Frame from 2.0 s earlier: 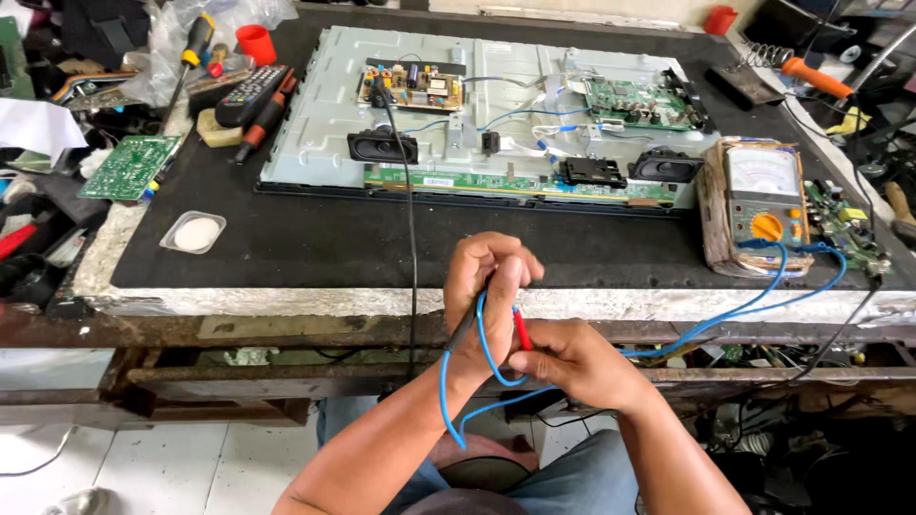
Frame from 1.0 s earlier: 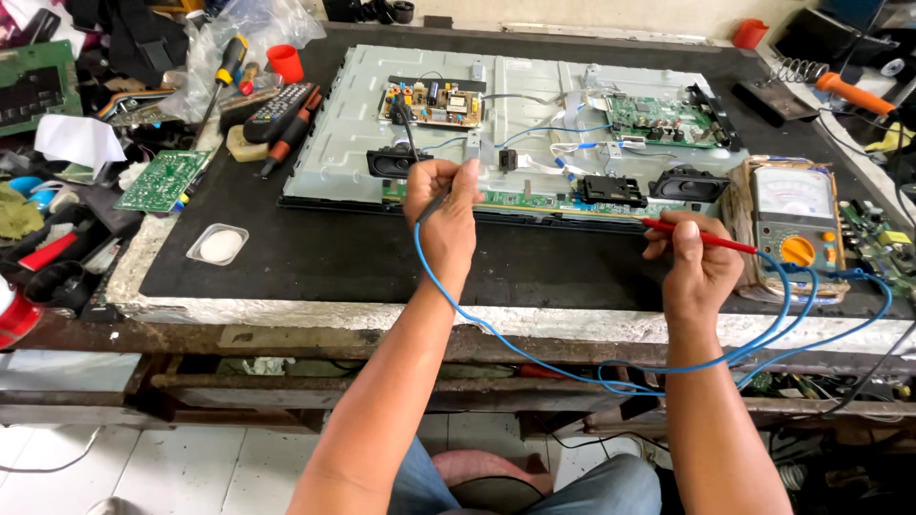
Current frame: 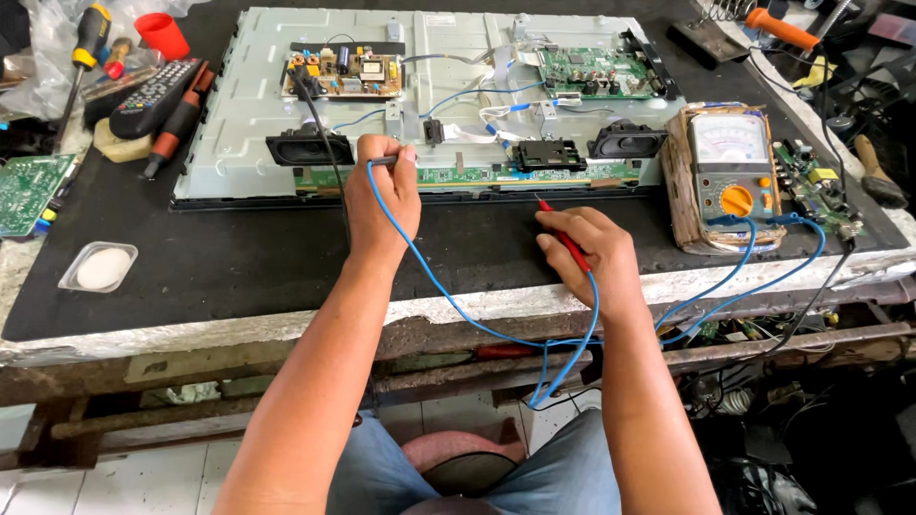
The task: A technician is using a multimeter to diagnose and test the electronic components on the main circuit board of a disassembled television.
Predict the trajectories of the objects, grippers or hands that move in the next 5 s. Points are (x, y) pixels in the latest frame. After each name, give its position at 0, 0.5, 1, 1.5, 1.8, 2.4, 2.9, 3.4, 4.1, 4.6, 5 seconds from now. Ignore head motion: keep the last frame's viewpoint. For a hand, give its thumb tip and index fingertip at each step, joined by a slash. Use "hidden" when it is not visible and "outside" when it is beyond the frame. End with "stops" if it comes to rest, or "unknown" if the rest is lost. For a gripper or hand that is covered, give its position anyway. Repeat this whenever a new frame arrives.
red multimeter probe: (567, 240) (579, 231) (577, 224) (572, 218) (573, 222) (580, 224) (578, 222) (569, 220) (576, 226) stops
left hand: (407, 148)/(397, 154) (404, 150)/(398, 157) (400, 152)/(396, 158) (402, 151)/(394, 155) (403, 155)/(397, 160) (406, 155)/(401, 161) (405, 154)/(400, 160) (403, 154)/(398, 160) (411, 164)/(407, 166) stops
right hand: (541, 237)/(537, 217) (563, 226)/(558, 208) (563, 221)/(558, 200) (555, 218)/(553, 192) (559, 222)/(555, 196) (563, 223)/(558, 198) (562, 223)/(557, 198) (550, 223)/(547, 196) (557, 228)/(554, 201) stops

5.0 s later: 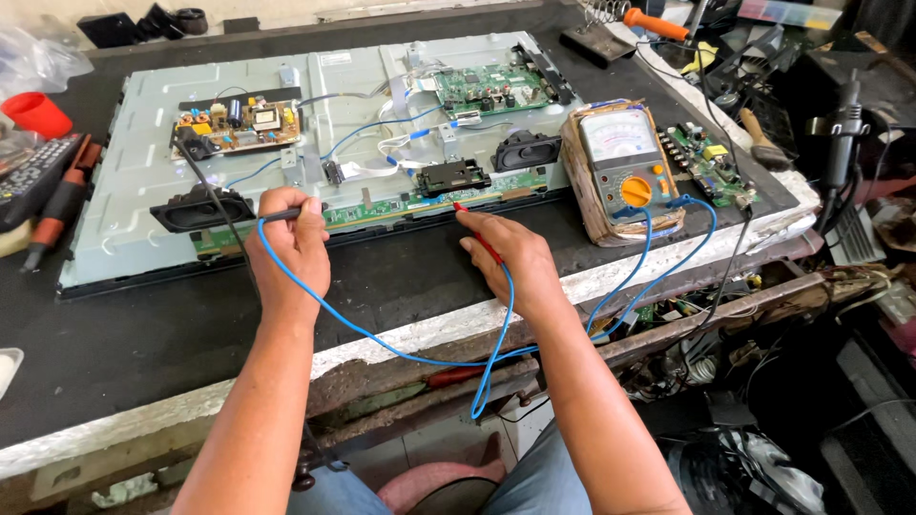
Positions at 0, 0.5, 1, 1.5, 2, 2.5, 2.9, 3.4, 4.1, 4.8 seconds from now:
red multimeter probe: (482, 239) (536, 238) (546, 223) (544, 226) (529, 232) (489, 243) stops
right hand: (464, 242)/(457, 219) (518, 236)/(515, 213) (530, 219)/(524, 206) (530, 224)/(522, 208) (513, 233)/(501, 219) (479, 245)/(461, 229) (476, 248)/(462, 232) (481, 244)/(466, 230) stops

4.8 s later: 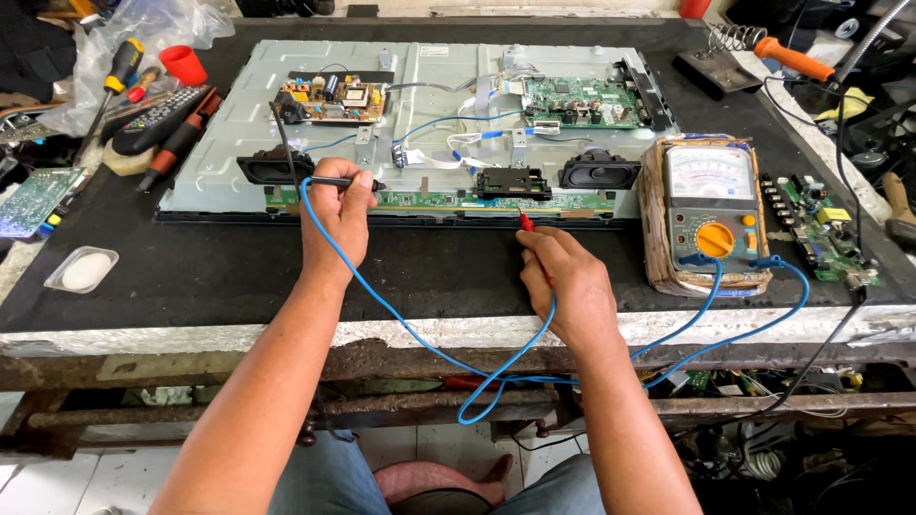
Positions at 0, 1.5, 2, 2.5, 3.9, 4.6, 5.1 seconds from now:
red multimeter probe: (538, 255) (538, 253) (535, 252) (532, 248) (531, 236) (545, 255) (565, 279)
black multimeter probe: (338, 182) (339, 183) (338, 181) (340, 181) (338, 185) (340, 184) (455, 275)
left hand: (362, 171)/(364, 181) (364, 176)/(364, 186) (362, 171)/(364, 183) (363, 171)/(364, 183) (364, 178)/(365, 186) (365, 176)/(365, 184) (480, 274)/(472, 258)
right hand: (529, 253)/(516, 235) (528, 257)/(516, 238) (524, 251)/(512, 230) (521, 250)/(511, 227) (523, 251)/(513, 232) (522, 288)/(523, 261) (512, 315)/(526, 278)

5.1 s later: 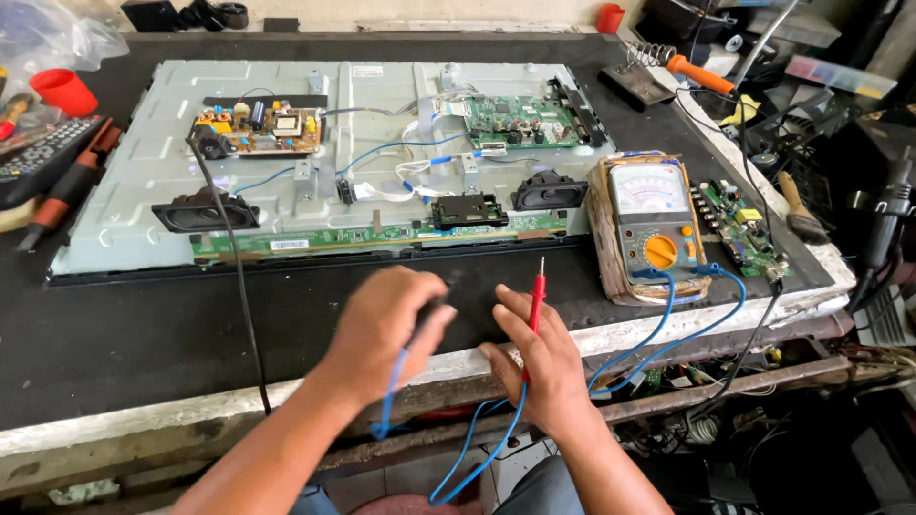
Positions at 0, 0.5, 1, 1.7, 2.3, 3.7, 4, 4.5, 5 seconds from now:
red multimeter probe: (537, 308) (598, 317) (606, 325) (601, 325) (600, 329) (577, 338) (566, 346) (556, 340) (569, 332)
black multimeter probe: (425, 315) (570, 364) (585, 372) (578, 372) (575, 372) (558, 364) (553, 361) (543, 356) (555, 354)
left hand: (450, 310)/(441, 295) (527, 299)/(549, 257) (531, 285)/(563, 225) (531, 299)/(564, 250) (542, 300)/(559, 258) (252, 330)/(244, 276) (248, 328)/(251, 283) (248, 330)/(252, 290) (245, 329)/(253, 291)
right hand: (486, 348)/(500, 312) (544, 340)/(552, 328) (559, 345)/(565, 336) (550, 347)/(559, 336) (547, 347)/(557, 337) (527, 349)/(547, 339) (520, 347)/(546, 335) (514, 343)/(535, 331) (525, 340)/(545, 327)

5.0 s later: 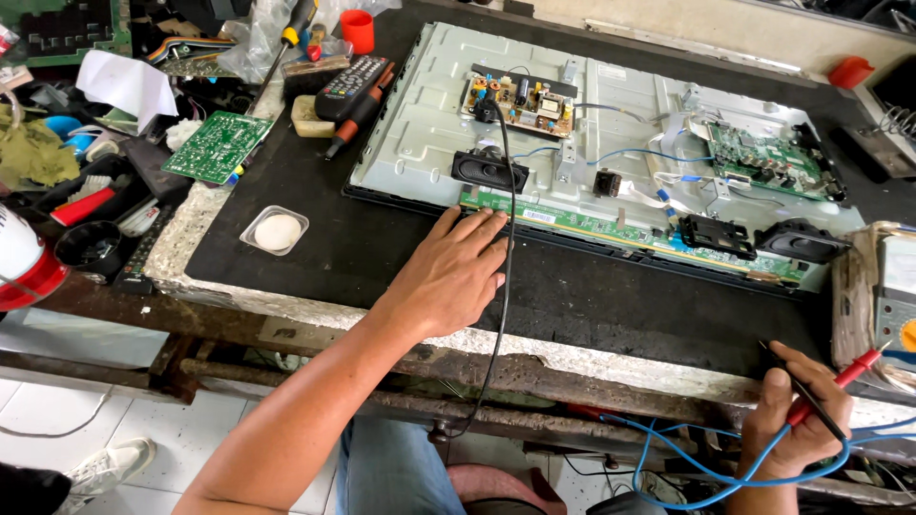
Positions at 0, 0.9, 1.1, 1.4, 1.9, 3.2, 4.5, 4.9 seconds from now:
red multimeter probe: (837, 381) (828, 356) (728, 372) outside outside (651, 301) (616, 255) (612, 255)
black multimeter probe: (809, 396) (714, 427) (686, 436) (607, 314) (457, 243) (420, 209) stops
orange multimeter dial: (909, 335) (909, 335) (909, 335) (909, 335) outside hidden outside outside
black power cord: (507, 286) (507, 286) (507, 286) (507, 286) (442, 188) (400, 338) stops
left hand: (501, 274)/(508, 243) (575, 318)/(571, 277) (754, 463)/(760, 362) (626, 297)/(621, 303) (497, 229)/(484, 226) (447, 200)/(447, 199) stops
right hand: (779, 372)/(794, 367) (742, 373)/(757, 361) (713, 443)/(678, 394) outside outside (625, 288)/(635, 265) (595, 246)/(592, 230) (595, 246)/(589, 231)

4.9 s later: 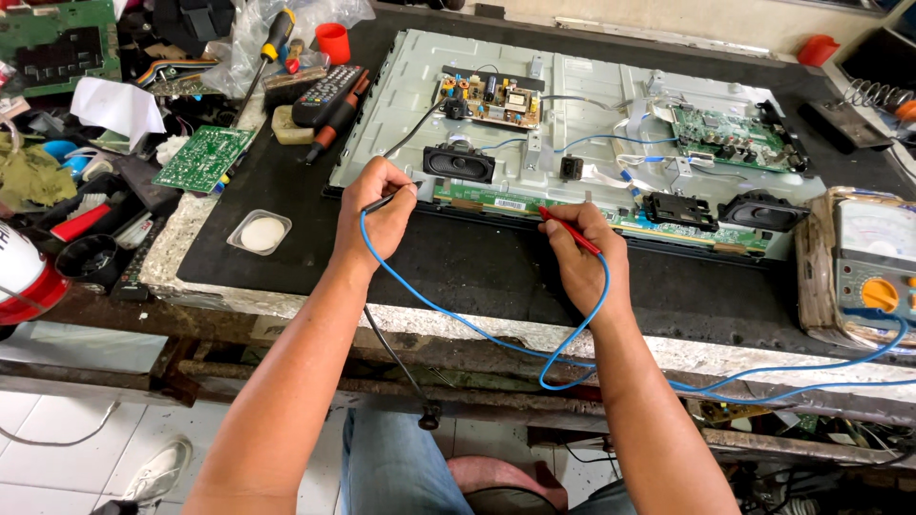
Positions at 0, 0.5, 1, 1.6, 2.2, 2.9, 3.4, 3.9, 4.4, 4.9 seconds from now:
red multimeter probe: (571, 232) (568, 231) (574, 232) (572, 232) (517, 246) (502, 235) (494, 214) stops
right hand: (555, 225)/(549, 211) (549, 228)/(547, 213) (559, 227)/(554, 214) (549, 229)/(547, 215) (490, 254)/(493, 222) stops

